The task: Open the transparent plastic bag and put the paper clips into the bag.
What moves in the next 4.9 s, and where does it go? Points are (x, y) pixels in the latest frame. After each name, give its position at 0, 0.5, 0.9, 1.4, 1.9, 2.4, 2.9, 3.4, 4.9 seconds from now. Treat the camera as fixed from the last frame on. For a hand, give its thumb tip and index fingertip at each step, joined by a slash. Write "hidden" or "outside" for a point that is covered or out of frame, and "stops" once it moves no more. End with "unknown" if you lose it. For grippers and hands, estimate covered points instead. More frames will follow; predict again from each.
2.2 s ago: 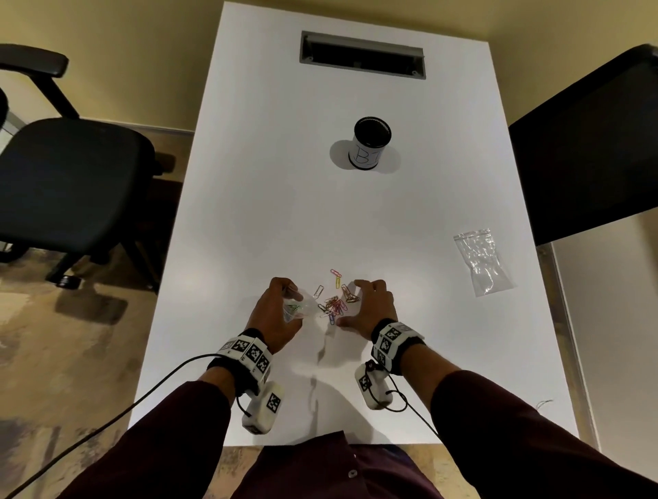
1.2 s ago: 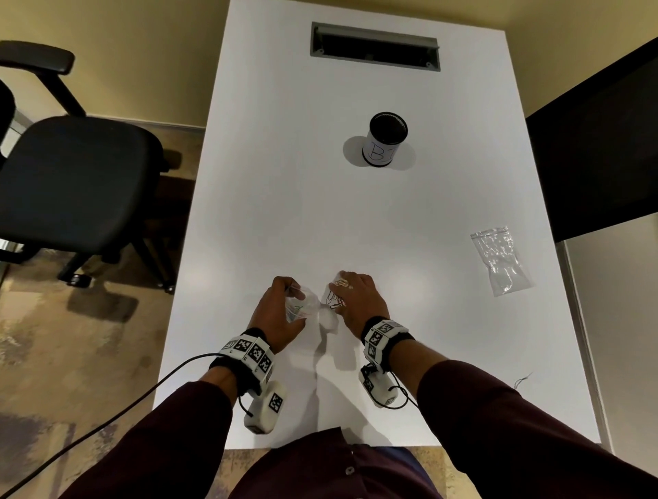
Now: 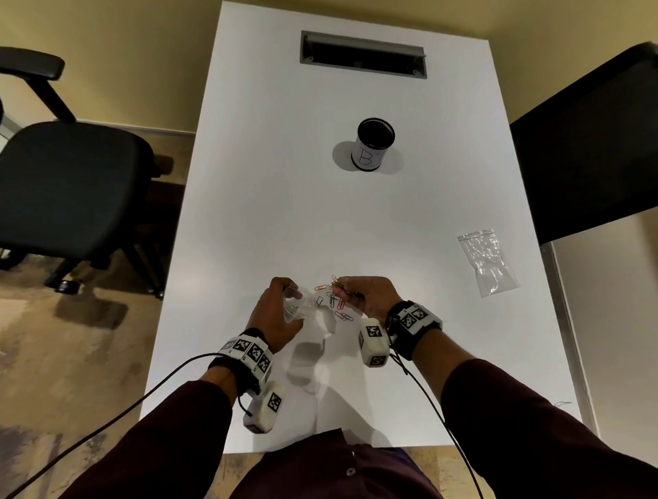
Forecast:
transparent zip plastic bag: (299, 305) (302, 313) (303, 311) (285, 312) (275, 315) (273, 311) (277, 311) (293, 309) (297, 317)
bunch of colorful paper clips: (339, 296) (317, 306) (310, 307) (336, 299) (321, 290) (315, 295) (326, 293) (330, 295) (321, 292)
left hand: (303, 320)/(294, 291) (318, 327)/(302, 294) (315, 323)/(300, 295) (296, 323)/(278, 297) (286, 326)/(267, 298) (282, 323)/(264, 297) (287, 322)/(270, 296) (300, 323)/(287, 295) (306, 330)/(292, 302)
right hand: (344, 288)/(340, 286) (322, 309)/(313, 303) (320, 306)/(317, 297) (345, 325)/(359, 301) (319, 306)/(331, 279) (316, 302)/(313, 292) (338, 291)/(332, 289) (335, 296)/(338, 290) (342, 321)/(351, 300)

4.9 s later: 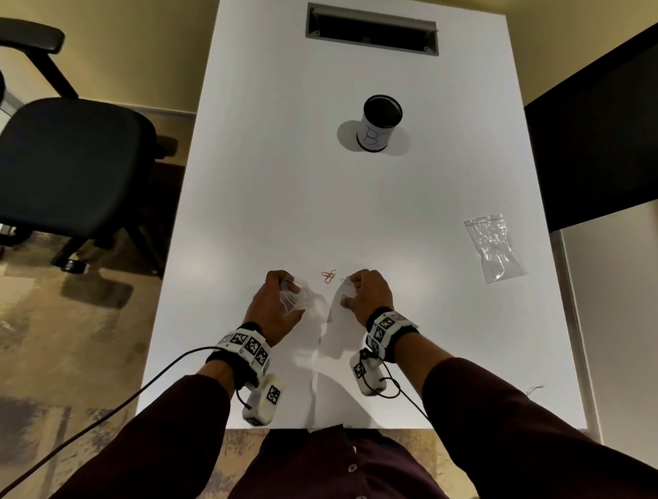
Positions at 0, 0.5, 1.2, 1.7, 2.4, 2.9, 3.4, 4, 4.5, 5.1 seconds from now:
transparent zip plastic bag: (296, 297) (289, 295) (289, 294) (292, 296) (292, 297) (295, 297) (296, 296) (285, 297) (284, 294) (313, 283)
bunch of colorful paper clips: (329, 276) (329, 276) (325, 275) (326, 277) (324, 279) (295, 289) (295, 290) (274, 300) (271, 296) (308, 286)
left hand: (306, 310)/(292, 281) (297, 307)/(284, 278) (295, 306)/(282, 278) (297, 308)/(284, 281) (299, 310)/(287, 283) (305, 312)/(293, 282) (305, 310)/(294, 280) (290, 309)/(277, 279) (288, 307)/(276, 277) (324, 295)/(307, 265)
right hand: (342, 303)/(353, 282) (336, 293)/(324, 260) (335, 281)/(330, 278) (337, 278)/(334, 270) (336, 279)/(333, 277) (297, 287)/(303, 275) (304, 288)/(309, 276) (327, 283)/(336, 273) (330, 277)/(335, 287) (337, 263)/(333, 259)

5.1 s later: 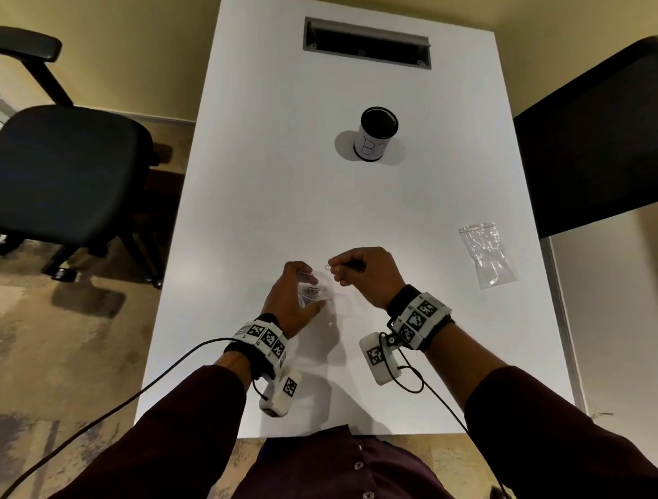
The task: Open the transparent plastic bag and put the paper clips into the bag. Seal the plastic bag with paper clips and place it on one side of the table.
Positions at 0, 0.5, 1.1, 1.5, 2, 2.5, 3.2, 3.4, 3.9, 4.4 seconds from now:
transparent zip plastic bag: (314, 290) (331, 284) (334, 288) (347, 284) (364, 279) (355, 298) stops
bunch of colorful paper clips: (313, 293) (330, 288) (335, 290) (351, 290) (364, 300) (354, 310) (348, 314) stops
left hand: (325, 302)/(308, 273) (345, 299)/(329, 268) (345, 301)/(323, 263) (351, 301)/(336, 263) (351, 292)/(355, 293) (342, 297)/(349, 306) (328, 277)/(331, 280) (330, 277)/(332, 280) (329, 278)/(333, 281) (342, 281)/(341, 278)
right hand: (338, 271)/(334, 267) (346, 276)/(345, 272) (358, 289)/(363, 290) (369, 281)/(369, 277) (396, 254)/(399, 236) (379, 279)/(380, 264) (371, 278)/(374, 273) (371, 280)/(371, 285) (370, 277)/(370, 281) (366, 281)/(368, 286)

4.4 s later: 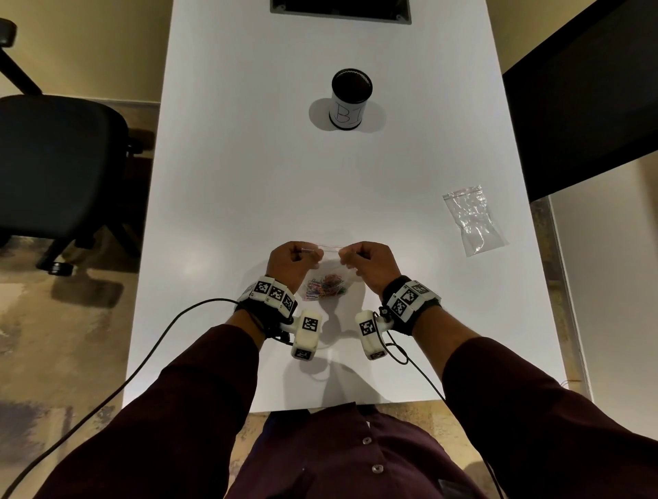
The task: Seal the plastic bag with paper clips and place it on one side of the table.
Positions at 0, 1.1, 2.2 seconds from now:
transparent zip plastic bag: (327, 274) (331, 277) (337, 256)
bunch of colorful paper clips: (326, 287) (331, 287) (337, 267)
left hand: (318, 256)/(316, 253) (329, 255)/(328, 254) (323, 239)/(330, 242)

